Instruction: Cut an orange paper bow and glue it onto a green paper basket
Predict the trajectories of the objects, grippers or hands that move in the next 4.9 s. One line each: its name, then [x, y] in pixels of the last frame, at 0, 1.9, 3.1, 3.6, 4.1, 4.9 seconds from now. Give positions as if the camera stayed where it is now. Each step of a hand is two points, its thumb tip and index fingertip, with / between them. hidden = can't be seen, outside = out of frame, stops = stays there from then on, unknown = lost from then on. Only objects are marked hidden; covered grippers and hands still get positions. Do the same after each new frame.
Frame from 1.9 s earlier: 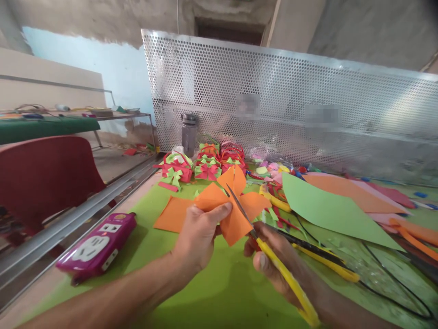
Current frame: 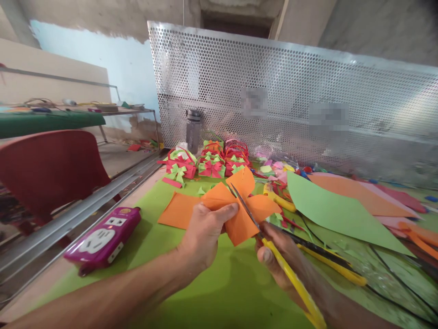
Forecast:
orange paper bow cutout: [237, 203] [226, 191] [223, 193] [224, 194] [230, 197] [239, 203]
scissors with yellow and red handles: [267, 241] [279, 243] [279, 243] [277, 244] [276, 243] [272, 241]
left hand: [246, 206]/[240, 199] [231, 195]/[225, 185] [230, 196]/[222, 188] [230, 197]/[224, 189] unknown
right hand: [254, 247]/[255, 250] [270, 272]/[265, 246] [278, 270]/[265, 244] [269, 268]/[265, 245] [267, 272]/[264, 247] [264, 262]/[261, 242]

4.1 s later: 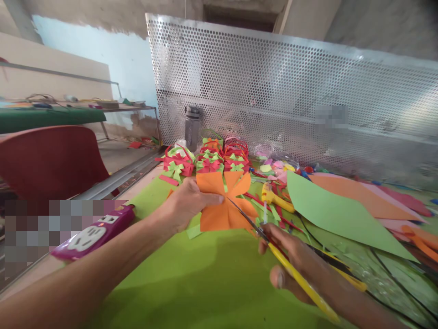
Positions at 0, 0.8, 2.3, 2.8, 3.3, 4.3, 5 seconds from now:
orange paper bow cutout: [224, 197] [234, 203] [234, 206] [234, 206] [234, 206] [233, 206] [230, 197]
scissors with yellow and red handles: [272, 246] [267, 243] [266, 242] [266, 241] [265, 241] [265, 242] [278, 238]
right hand: [260, 276]/[259, 249] [257, 266]/[256, 244] [252, 251]/[262, 252] [250, 254]/[258, 251] stops

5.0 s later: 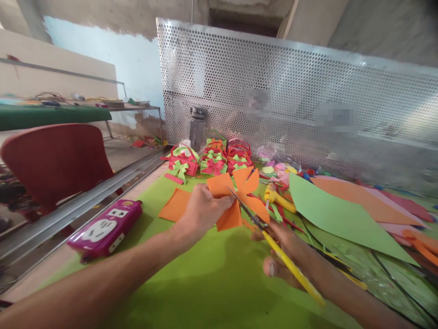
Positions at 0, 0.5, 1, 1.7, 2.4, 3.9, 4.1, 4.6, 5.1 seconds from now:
orange paper bow cutout: [235, 195] [228, 184] [250, 211] [253, 222] [256, 230] [245, 205] [242, 202] [248, 211] [242, 204]
scissors with yellow and red handles: [281, 235] [292, 233] [294, 224] [296, 222] [291, 226] [295, 226] [298, 210] [292, 217] [293, 218]
left hand: [238, 198]/[236, 200] [236, 186]/[229, 180] [256, 212]/[251, 204] [261, 223]/[261, 218] [266, 237]/[265, 220] [254, 207]/[242, 206] [245, 203]/[237, 206] [255, 213]/[244, 213] [254, 208]/[240, 208]

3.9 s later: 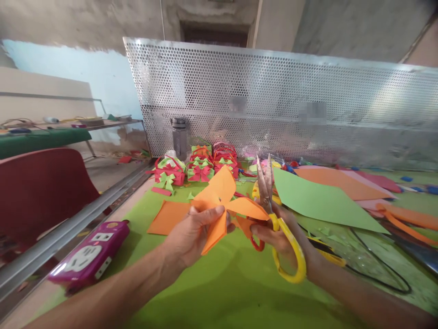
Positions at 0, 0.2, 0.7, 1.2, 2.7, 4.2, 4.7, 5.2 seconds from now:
orange paper bow cutout: [226, 207] [224, 205] [230, 213] [223, 207] [229, 209] [209, 170] [226, 170] [226, 169]
scissors with yellow and red handles: [273, 219] [275, 205] [271, 212] [271, 213] [263, 219] hidden [265, 228] [264, 227]
left hand: [231, 209]/[222, 209] [226, 206]/[218, 210] [234, 214]/[226, 216] [231, 210]/[221, 212] [237, 213]/[234, 209] [210, 173]/[208, 165] [234, 170]/[227, 165] [233, 170]/[226, 164]
right hand: [247, 226]/[253, 210] [252, 208]/[262, 198] [245, 222]/[248, 197] [248, 223]/[252, 202] [236, 227]/[248, 209] unknown

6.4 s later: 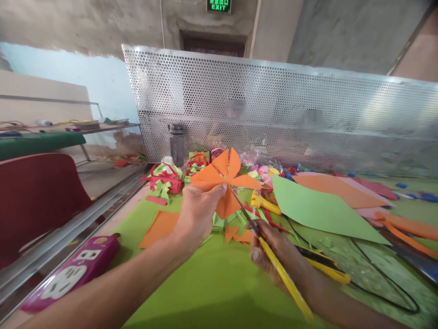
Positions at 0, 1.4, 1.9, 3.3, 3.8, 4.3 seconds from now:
orange paper bow cutout: [226, 182] [232, 189] [230, 189] stops
left hand: [236, 185]/[232, 180] [239, 191]/[236, 189] [239, 190]/[234, 188] [236, 188]/[230, 184] [235, 188]/[231, 186] [236, 188]/[231, 187]
right hand: [245, 250]/[248, 238] [248, 254]/[253, 247] [251, 256]/[251, 244] [246, 244]/[251, 245] [246, 242]/[253, 245] [244, 240]/[250, 243]

